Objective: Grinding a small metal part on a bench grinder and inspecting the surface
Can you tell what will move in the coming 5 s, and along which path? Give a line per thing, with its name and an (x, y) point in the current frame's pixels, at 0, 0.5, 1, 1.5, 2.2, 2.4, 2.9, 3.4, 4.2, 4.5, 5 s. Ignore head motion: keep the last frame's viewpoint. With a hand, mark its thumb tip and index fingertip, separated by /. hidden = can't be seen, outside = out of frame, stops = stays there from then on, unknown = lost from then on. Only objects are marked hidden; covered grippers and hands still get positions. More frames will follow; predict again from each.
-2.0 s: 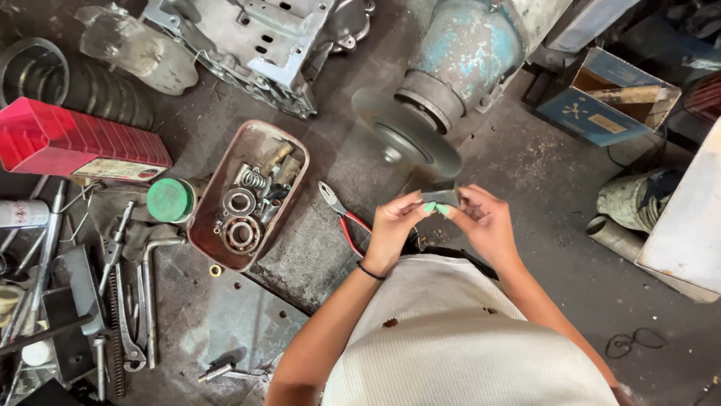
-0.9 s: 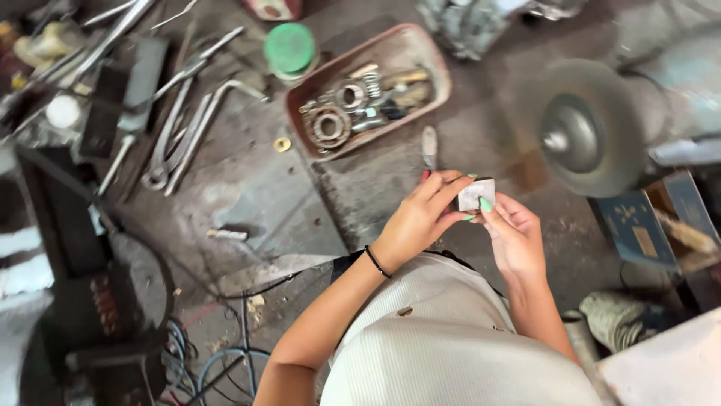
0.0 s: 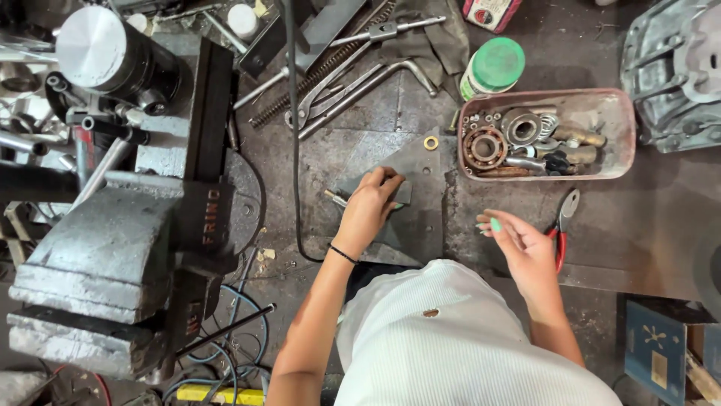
small square metal block: (401, 193) (380, 196) stops
cylindrical metal bearing sleeve: (520, 126) (520, 126) (528, 124) (539, 146) (558, 211) (568, 253) (606, 306) (667, 349) (706, 341) (712, 340) outside
left hand: (396, 207)/(403, 178) (466, 175)/(476, 140) (495, 147)/(526, 117) (538, 158)/(542, 113) (548, 238)/(565, 180) (562, 274)/(610, 229) (599, 314)/(658, 288) (623, 341)/(650, 316) (665, 332)/(680, 315) (674, 332)/(687, 316) (681, 330)/(690, 317)
right hand: (493, 225)/(488, 210) (504, 232)/(500, 218) (549, 263)/(546, 248) (561, 259)/(561, 243) (571, 237)/(564, 189) (541, 257)/(536, 223) (558, 317)/(575, 283) (632, 359)/(677, 352) (689, 351)/outside (691, 348)/outside (705, 348)/outside

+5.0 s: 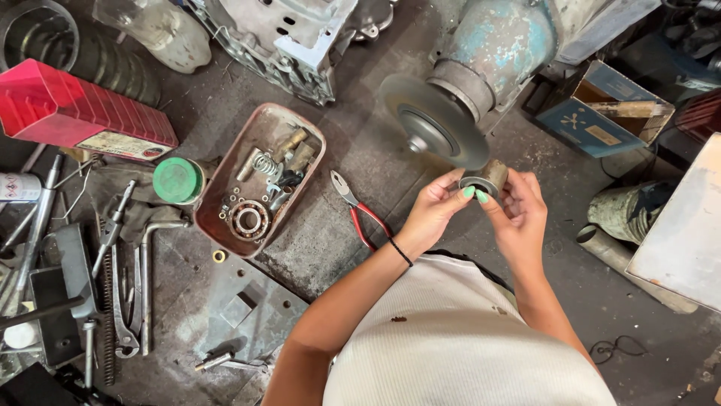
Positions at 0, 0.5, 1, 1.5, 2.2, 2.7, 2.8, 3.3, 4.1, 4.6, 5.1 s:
cylindrical metal bearing sleeve: (484, 180) (484, 181) (472, 189) (474, 181) (462, 187) (468, 181) (469, 180) (463, 184) (461, 178) (456, 186) (462, 179)
left hand: (473, 189)/(474, 170) (473, 188)/(475, 169) (463, 197)/(463, 173) (464, 187)/(466, 167) (452, 197)/(455, 175) (457, 187)/(461, 167) (459, 185)/(462, 165) (454, 192)/(457, 171) (453, 183)/(457, 165) (448, 194)/(450, 173) (452, 185)/(456, 169)
right hand: (481, 194)/(498, 168) (479, 193)/(498, 169) (469, 203)/(487, 177) (471, 192)/(488, 169) (460, 202)/(476, 178) (466, 193)/(483, 170) (467, 191)/(484, 169) (461, 198)/(478, 174) (462, 187)/(479, 164) (453, 200)/(469, 172) (462, 190)/(479, 166)

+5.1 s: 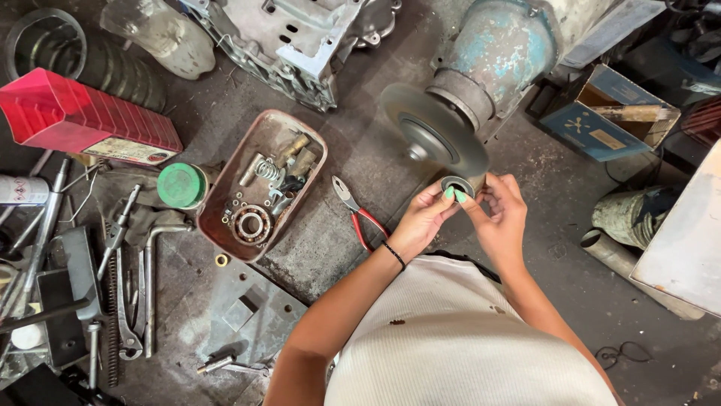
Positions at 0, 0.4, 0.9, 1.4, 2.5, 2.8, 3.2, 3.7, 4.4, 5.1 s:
left hand: (452, 191)/(457, 175) (459, 194)/(461, 172) (462, 209)/(452, 177) (466, 204)/(454, 175) (465, 191)/(464, 169) (458, 192)/(460, 173) (464, 196)/(462, 170) (466, 195)/(463, 171) (456, 188)/(460, 171) (460, 202)/(458, 174)
right hand: (462, 196)/(478, 173) (468, 199)/(481, 172) (474, 206)/(480, 176) (475, 198)/(479, 173) (474, 195)/(489, 173) (468, 196)/(486, 174) (475, 201)/(489, 173) (472, 201)/(489, 171) (465, 198)/(483, 174) (469, 208)/(485, 177)

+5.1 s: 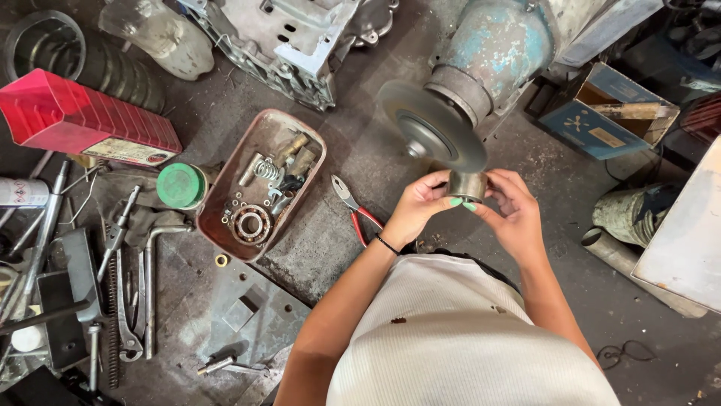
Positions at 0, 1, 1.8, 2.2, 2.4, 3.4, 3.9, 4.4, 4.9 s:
left hand: (459, 200)/(457, 173) (449, 186)/(455, 173) (456, 193)/(456, 170) (460, 195)/(461, 174) (453, 199)/(457, 186) (457, 201)/(457, 175) stops
right hand: (468, 206)/(483, 174) (460, 194)/(476, 170) (459, 204)/(479, 176) (463, 205)/(481, 182) (460, 205)/(479, 186) (470, 206)/(483, 180) (462, 202)/(475, 173) (477, 205)/(486, 176) (467, 207)/(482, 178)

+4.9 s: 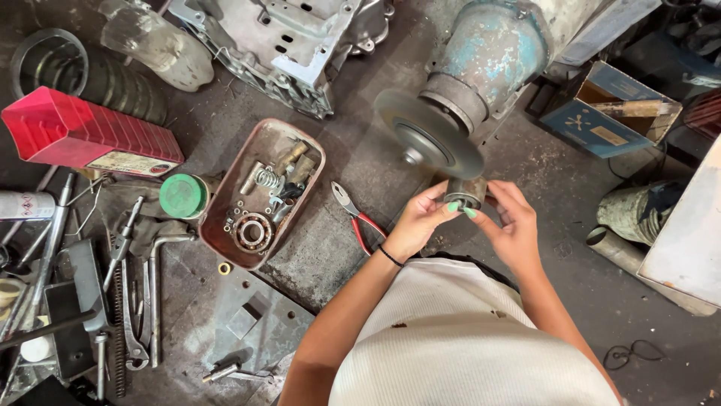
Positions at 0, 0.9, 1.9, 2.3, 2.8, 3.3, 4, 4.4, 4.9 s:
cylindrical metal bearing sleeve: (465, 194) (462, 189) (454, 191) (454, 191) (459, 192) (452, 190) (445, 187) (446, 189) (458, 188)
left hand: (458, 203)/(459, 178) (457, 196)/(460, 176) (451, 194)/(457, 177) (449, 198)/(451, 177) (453, 202)/(454, 176) (448, 195)/(454, 177) (442, 191)/(450, 176) (444, 193)/(450, 176) (452, 195)/(456, 175)
right hand: (465, 211)/(479, 182) (466, 203)/(477, 178) (458, 202)/(470, 179) (458, 205)/(468, 178) (461, 207)/(472, 177) (458, 202)/(469, 175) (454, 198)/(462, 171) (454, 198)/(462, 168) (465, 200)/(473, 171)

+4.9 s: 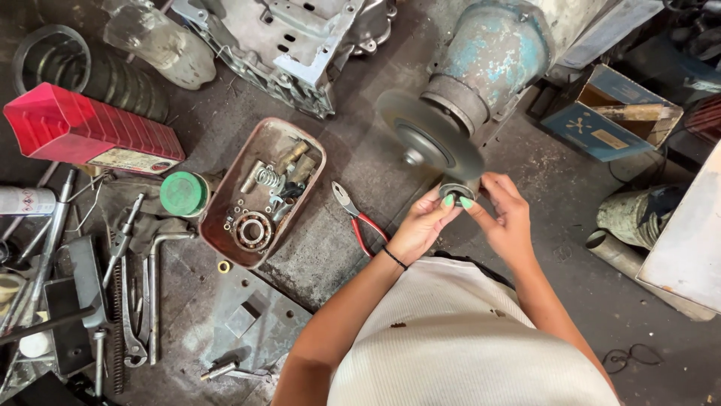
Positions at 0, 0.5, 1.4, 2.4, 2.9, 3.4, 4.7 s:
left hand: (453, 197)/(457, 176) (458, 204)/(456, 177) (462, 203)/(454, 174) (454, 191)/(448, 170) (458, 212)/(450, 180) (455, 203)/(448, 177) (455, 188)/(447, 169)

